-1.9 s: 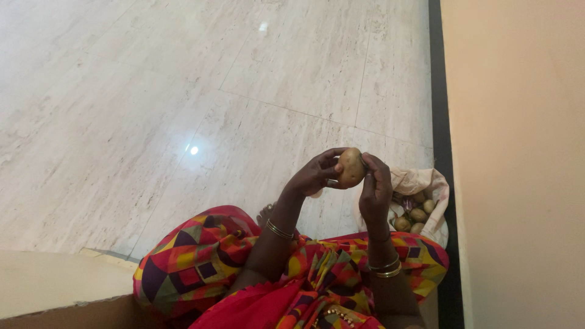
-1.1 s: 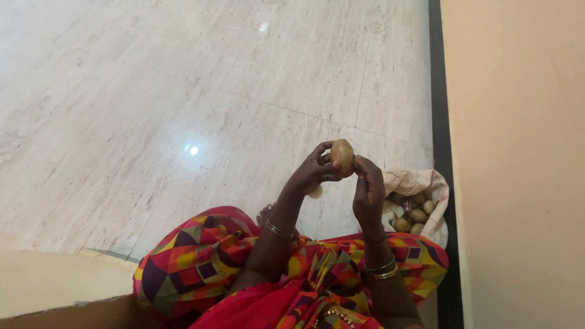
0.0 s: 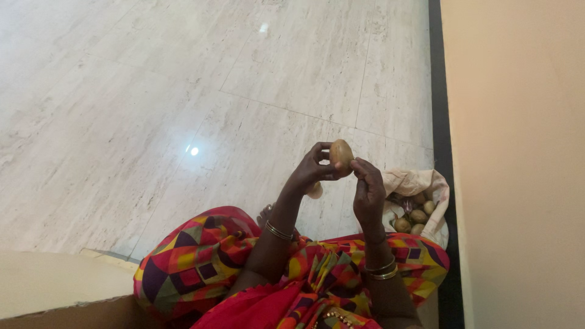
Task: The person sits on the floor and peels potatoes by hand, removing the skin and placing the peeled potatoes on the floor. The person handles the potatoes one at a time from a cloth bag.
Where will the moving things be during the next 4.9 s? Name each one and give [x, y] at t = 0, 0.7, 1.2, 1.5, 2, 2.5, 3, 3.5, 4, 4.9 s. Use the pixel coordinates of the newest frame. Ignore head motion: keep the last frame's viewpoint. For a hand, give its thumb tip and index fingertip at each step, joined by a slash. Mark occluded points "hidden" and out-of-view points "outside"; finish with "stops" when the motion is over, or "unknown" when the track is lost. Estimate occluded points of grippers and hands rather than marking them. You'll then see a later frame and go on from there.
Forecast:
brown potato: [341, 158] [339, 156] [347, 169] [345, 161] [336, 158] [343, 165] [336, 151] [346, 169] [339, 152] [351, 166]
left hand: [341, 165]/[334, 146] [338, 158]/[331, 146] [344, 180]/[348, 152] [347, 173]/[340, 147] [348, 175]/[332, 146] [350, 180]/[339, 152] [339, 161]/[327, 142] [346, 182]/[349, 152] [345, 165]/[333, 137] [352, 186]/[354, 149]
right hand: [362, 175]/[353, 163] [361, 174]/[355, 162] [363, 169]/[360, 154] [357, 171]/[353, 158] [354, 173]/[350, 160] [364, 169]/[360, 167] [355, 171]/[350, 166] [366, 164]/[360, 156] [360, 164]/[358, 151] [368, 164]/[362, 153]

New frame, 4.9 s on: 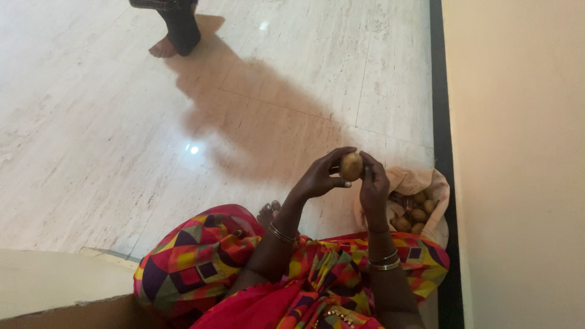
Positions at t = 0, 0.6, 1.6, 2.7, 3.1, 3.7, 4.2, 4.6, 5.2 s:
brown potato: [351, 166] [346, 159] [352, 169] [349, 174] [340, 160] [343, 168] [338, 162] [342, 169] [341, 162]
left hand: [352, 186]/[354, 149] [347, 176]/[347, 143] [352, 169]/[352, 157] [343, 171]/[348, 158] [327, 149]/[331, 151] [342, 162]/[347, 150] [336, 156]/[337, 147] [338, 162]/[345, 150] [340, 164]/[338, 155]
right hand: [368, 165]/[362, 154] [359, 173]/[359, 160] [366, 170]/[358, 162] [372, 167]/[366, 158] [362, 172]/[354, 164] [361, 170]/[355, 157] [349, 176]/[341, 162] [355, 171]/[348, 158] [349, 171]/[349, 156]

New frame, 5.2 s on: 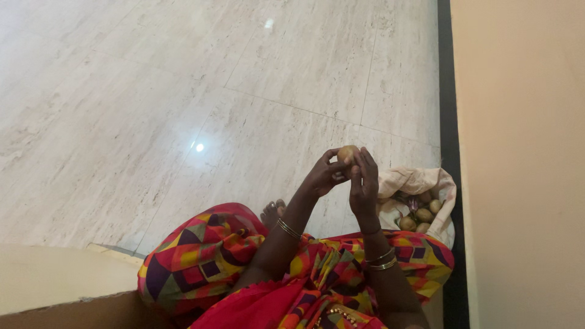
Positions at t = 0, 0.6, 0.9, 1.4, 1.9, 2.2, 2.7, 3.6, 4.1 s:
brown potato: [348, 159] [353, 174] [350, 178] [346, 183] [353, 188] [353, 188] [347, 190] [341, 199] [337, 206]
left hand: [347, 160]/[345, 152] [356, 184]/[350, 163] [354, 190]/[343, 166] [352, 192]/[339, 173] [356, 214]/[352, 199] [336, 245]/[314, 239] [319, 250]/[315, 246] [325, 232]/[308, 238] [320, 241]/[306, 250]
right hand: [356, 168]/[357, 153] [367, 166]/[360, 156] [366, 172]/[354, 165] [361, 175]/[353, 168] [362, 178]/[352, 182] [361, 177]/[352, 179] [358, 178]/[339, 184] [351, 184]/[333, 191] [342, 190]/[328, 201]

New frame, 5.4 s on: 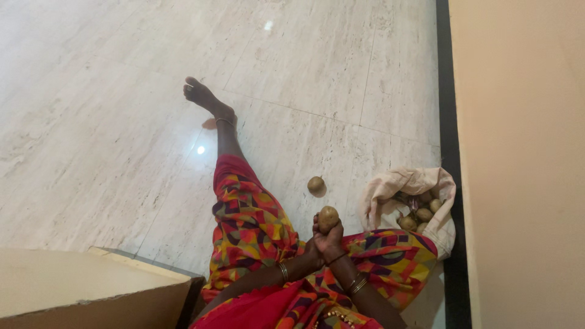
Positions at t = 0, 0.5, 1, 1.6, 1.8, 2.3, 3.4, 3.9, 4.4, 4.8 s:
brown potato: [328, 219] [321, 215] [318, 215] [313, 213] [313, 212] [317, 217] [313, 213] [323, 222] [311, 212] [321, 221]
left hand: [318, 221]/[331, 219] [326, 220]/[322, 208] [321, 221]/[314, 210] [315, 213]/[316, 210] [314, 212]/[314, 209] [316, 213]/[317, 211] [311, 210]/[312, 206] [319, 218]/[320, 211] [308, 208]/[306, 206] [319, 216]/[319, 210]
right hand: [335, 214]/[323, 209] [335, 210]/[329, 204] [327, 213]/[323, 205] [320, 215]/[319, 206] [324, 216]/[317, 207] [327, 214]/[325, 203] [324, 221]/[318, 208] [334, 216]/[328, 207] [326, 219]/[320, 212] [333, 215]/[328, 209]

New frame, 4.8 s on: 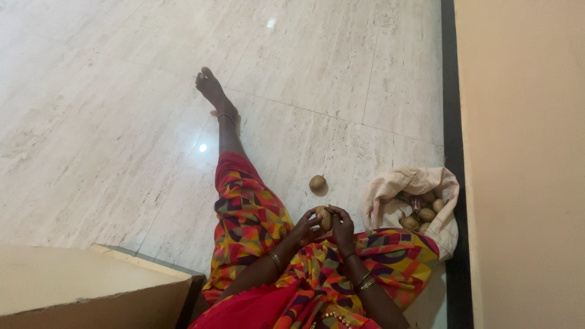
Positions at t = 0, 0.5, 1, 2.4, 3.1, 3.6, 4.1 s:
brown potato: [324, 218] [314, 209] [324, 217] [319, 216] [317, 212] [324, 215] [319, 212]
left hand: [322, 213]/[322, 207] [314, 206]/[311, 202] [323, 214]/[321, 205] [319, 212]/[315, 207] [317, 207]/[317, 206] [318, 211]/[324, 206] [314, 208]/[317, 204]
right hand: [336, 212]/[331, 206] [326, 217]/[322, 214] [335, 210]/[332, 205] [330, 214]/[327, 209] [329, 215]/[325, 210] [336, 212]/[332, 205] [331, 213]/[328, 206]

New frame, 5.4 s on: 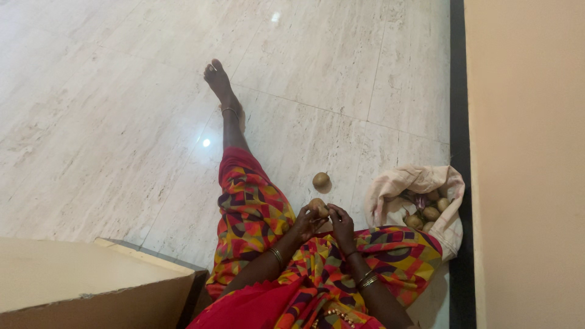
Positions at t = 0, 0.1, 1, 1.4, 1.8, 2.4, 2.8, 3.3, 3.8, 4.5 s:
left hand: [316, 203]/[316, 201] [315, 202]/[311, 200] [328, 216]/[313, 199] [327, 214]/[311, 199] [330, 221]/[317, 202] [324, 213]/[309, 197] [326, 218]/[313, 200] [327, 220]/[315, 201] [329, 223]/[318, 202] [326, 215]/[311, 199]

